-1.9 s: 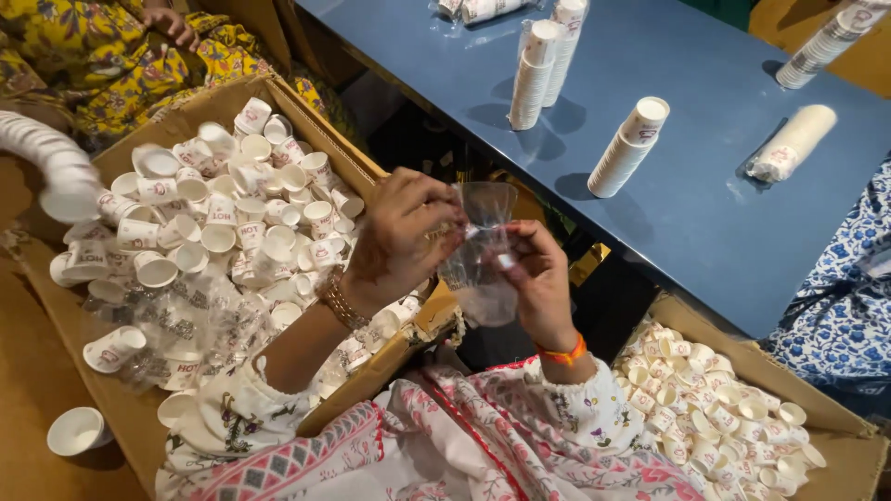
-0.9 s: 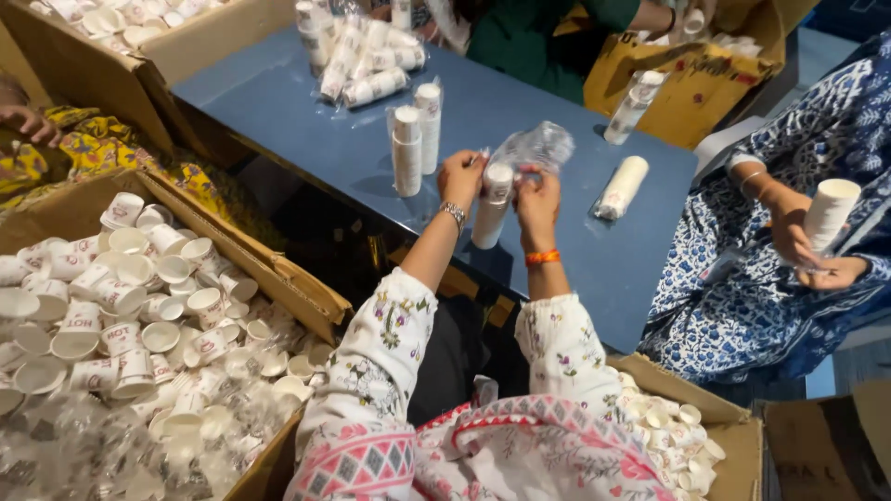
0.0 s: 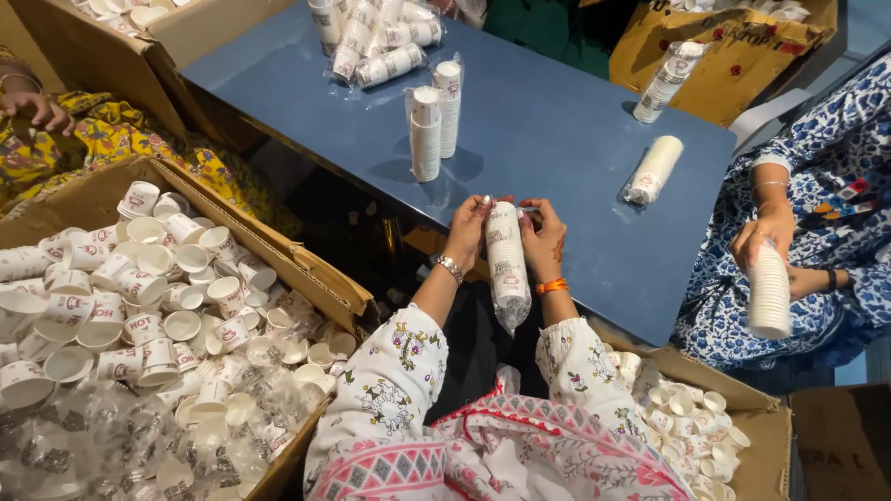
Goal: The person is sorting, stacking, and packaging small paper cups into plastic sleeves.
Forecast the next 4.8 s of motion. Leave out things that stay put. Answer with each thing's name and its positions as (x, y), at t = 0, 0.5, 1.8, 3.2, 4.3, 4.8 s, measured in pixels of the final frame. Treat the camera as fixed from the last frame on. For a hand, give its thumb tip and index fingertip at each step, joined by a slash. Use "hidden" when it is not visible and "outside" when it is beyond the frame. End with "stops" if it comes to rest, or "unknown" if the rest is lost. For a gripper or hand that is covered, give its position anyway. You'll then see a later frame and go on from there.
stack of white paper cups: (507, 262) (518, 283) (500, 245) (410, 146) stops
clear plastic sleeve: (508, 267) (520, 285) (502, 245) (410, 146) stops
left hand: (490, 197)/(494, 204) (511, 218)/(513, 223) (472, 196)/(486, 215) (300, 406)/(294, 377) (258, 371)/(261, 363) (270, 390)/(266, 380)
right hand: (523, 215)/(526, 205) (528, 218)/(525, 209) (494, 229)/(494, 202) (325, 318)/(320, 283) (300, 411)/(302, 400) (279, 375)/(260, 348)

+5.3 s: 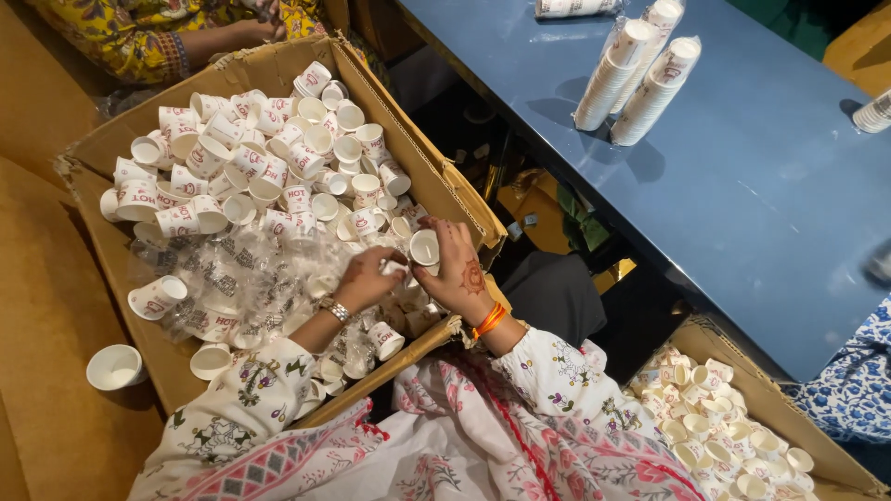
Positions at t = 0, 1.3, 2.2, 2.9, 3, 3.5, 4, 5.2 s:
stack of white paper cups: (425, 250) (400, 268) (468, 224) (431, 240) (437, 237) (423, 238) (422, 243) (406, 260)
few nested white paper cups: hidden hidden (390, 229) (394, 233) (384, 230) (398, 249) hidden hidden
left hand: (402, 277)/(405, 266) (398, 327)/(398, 292) (375, 240)/(368, 196) (392, 250)/(386, 215) (386, 240)/(377, 213) (408, 280)/(402, 227) (387, 284)/(393, 233) (299, 244)/(295, 249)
right hand: (416, 268)/(422, 224) (400, 294)/(395, 242) (441, 243)/(480, 205) (409, 270)/(443, 228) (413, 266)/(444, 229) (420, 267)/(444, 227) (401, 273)/(434, 210) (392, 290)/(414, 225)

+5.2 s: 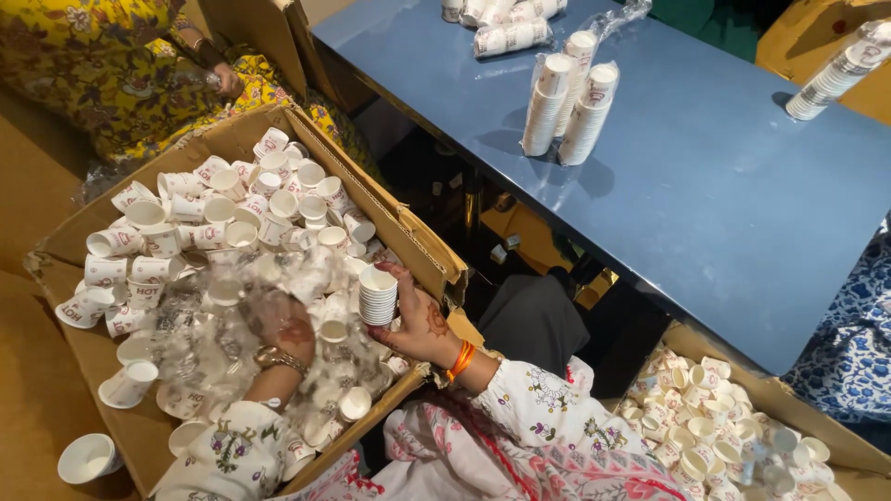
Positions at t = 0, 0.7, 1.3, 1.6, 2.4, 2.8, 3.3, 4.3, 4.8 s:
stack of white paper cups: (377, 298) (378, 302) (410, 286) (389, 300) (380, 292) (380, 306) (369, 299) (509, 259) (619, 188)
left hand: (281, 295)/(279, 301) (387, 356)/(372, 330) (360, 309)/(347, 288) (373, 328)/(363, 277) (361, 278)/(342, 260) (371, 293)/(382, 306) (354, 274)/(332, 246) (402, 303)/(394, 261) (383, 352)/(394, 332)
right hand: (367, 329)/(381, 263) (372, 329)/(382, 267) (398, 315)/(394, 246) (403, 327)/(376, 273) (388, 326)/(376, 262) (387, 330)/(368, 272) (381, 320)/(372, 268) (471, 288)/(489, 244) (591, 214)/(626, 207)

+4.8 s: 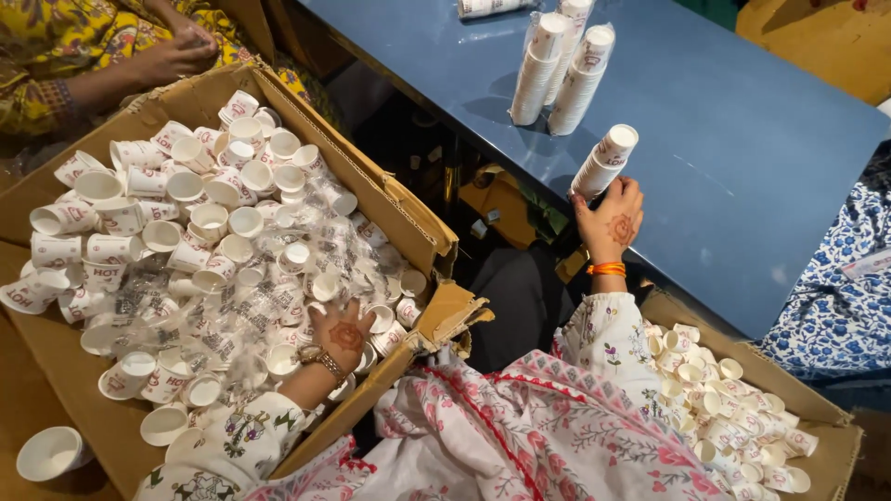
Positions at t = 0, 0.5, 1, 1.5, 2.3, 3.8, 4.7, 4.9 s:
stack of white paper cups: (603, 164) (582, 164) (582, 164) (582, 164) (582, 164) (582, 164) (582, 164) (605, 132)
short stack of white paper cups: hidden hidden (347, 271) (374, 278) (381, 291) (643, 141) (652, 76) hidden
left hand: (364, 334)/(374, 313) (333, 298)/(344, 293) (335, 283)/(328, 242) (361, 298)/(369, 272) (359, 288)/(373, 261) (388, 310)/(382, 301) (399, 327)/(391, 304) (398, 328)/(391, 307)
right hand: (573, 190)/(607, 183) (546, 203)/(552, 183) (362, 290)/(371, 234) (377, 303)/(387, 239) (368, 311)/(382, 240) (594, 149)/(655, 114) (614, 102)/(650, 60) (598, 132)/(626, 89)

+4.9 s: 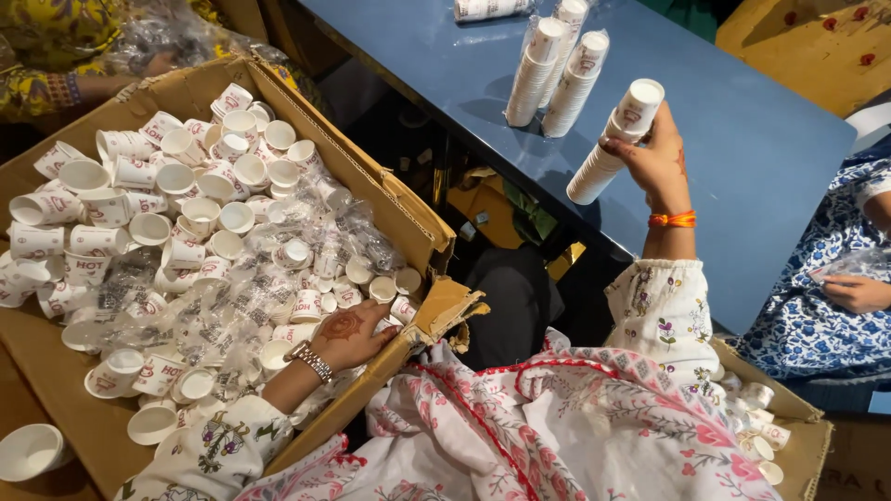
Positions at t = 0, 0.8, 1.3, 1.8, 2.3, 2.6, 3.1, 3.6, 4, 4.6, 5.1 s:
stack of white paper cups: (613, 145) (622, 144) (639, 140) (608, 160) (608, 160) (608, 160) (608, 160) (608, 160) (608, 160) (590, 190) (576, 320)
small bunch of nested paper cups: (639, 106) (445, 158) hidden hidden hidden hidden hidden hidden hidden hidden hidden
clear plastic sleeve: hidden hidden hidden hidden hidden (343, 237) (554, 263) (659, 213) (647, 129) (583, 183) (562, 323)
left hand: (392, 332)/(384, 310) (390, 333)/(382, 313) (384, 333)/(377, 314) (378, 342)/(370, 332) (302, 278)/(297, 257) (339, 253)/(334, 216) (538, 160)/(543, 157) (625, 143)/(619, 145) (595, 113)/(589, 123) (549, 200)/(538, 205) (558, 220)/(575, 228)
right hand: (599, 145)/(626, 105) (536, 175)/(547, 115) (639, 114)/(694, 89) (406, 279)/(395, 244) (414, 301)/(394, 295) (416, 299)/(393, 292) (592, 226)/(604, 194) (683, 176)/(667, 182) (625, 149)/(631, 145) (589, 205)/(594, 216) (607, 246)/(597, 261)

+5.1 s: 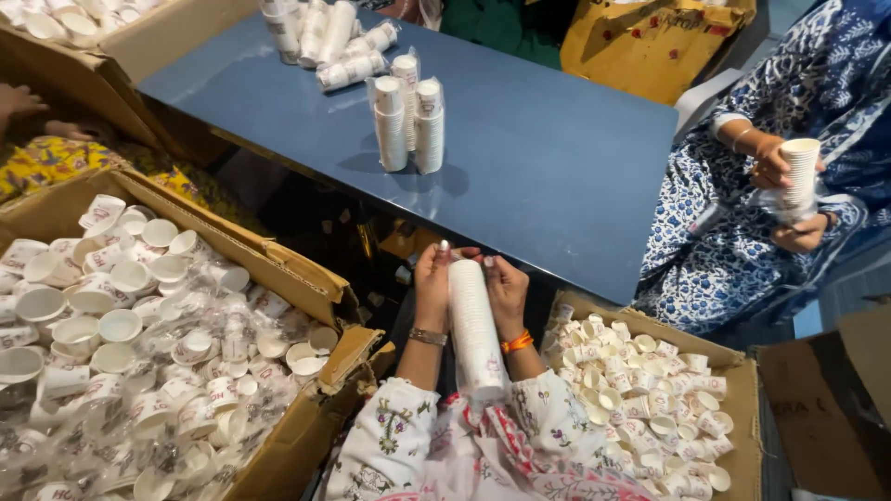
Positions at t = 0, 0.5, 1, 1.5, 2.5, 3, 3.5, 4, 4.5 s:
stack of white paper cups: (475, 328) (456, 377) (473, 377) (486, 352) (485, 365) (452, 345) (476, 170) (470, 154) (464, 156)
clear plastic sleeve: (476, 334) (455, 384) (475, 377) (488, 352) (486, 369) (452, 348) (477, 170) (471, 154) (464, 156)
left hand: (447, 240)/(466, 243) (456, 260)/(467, 279) (462, 293)/(478, 293) (467, 290)/(476, 295) (476, 268)/(466, 254) (423, 271)/(437, 271) (459, 282)/(478, 278) (544, 202)/(547, 188) (316, 342)/(306, 335)
right hand: (495, 252)/(494, 268) (482, 275)/(490, 288) (501, 265)/(498, 279) (478, 267)/(479, 277) (487, 283)/(478, 273) (440, 322)/(442, 281) (457, 210)/(482, 194) (458, 201)/(480, 185) (403, 214)/(402, 204)

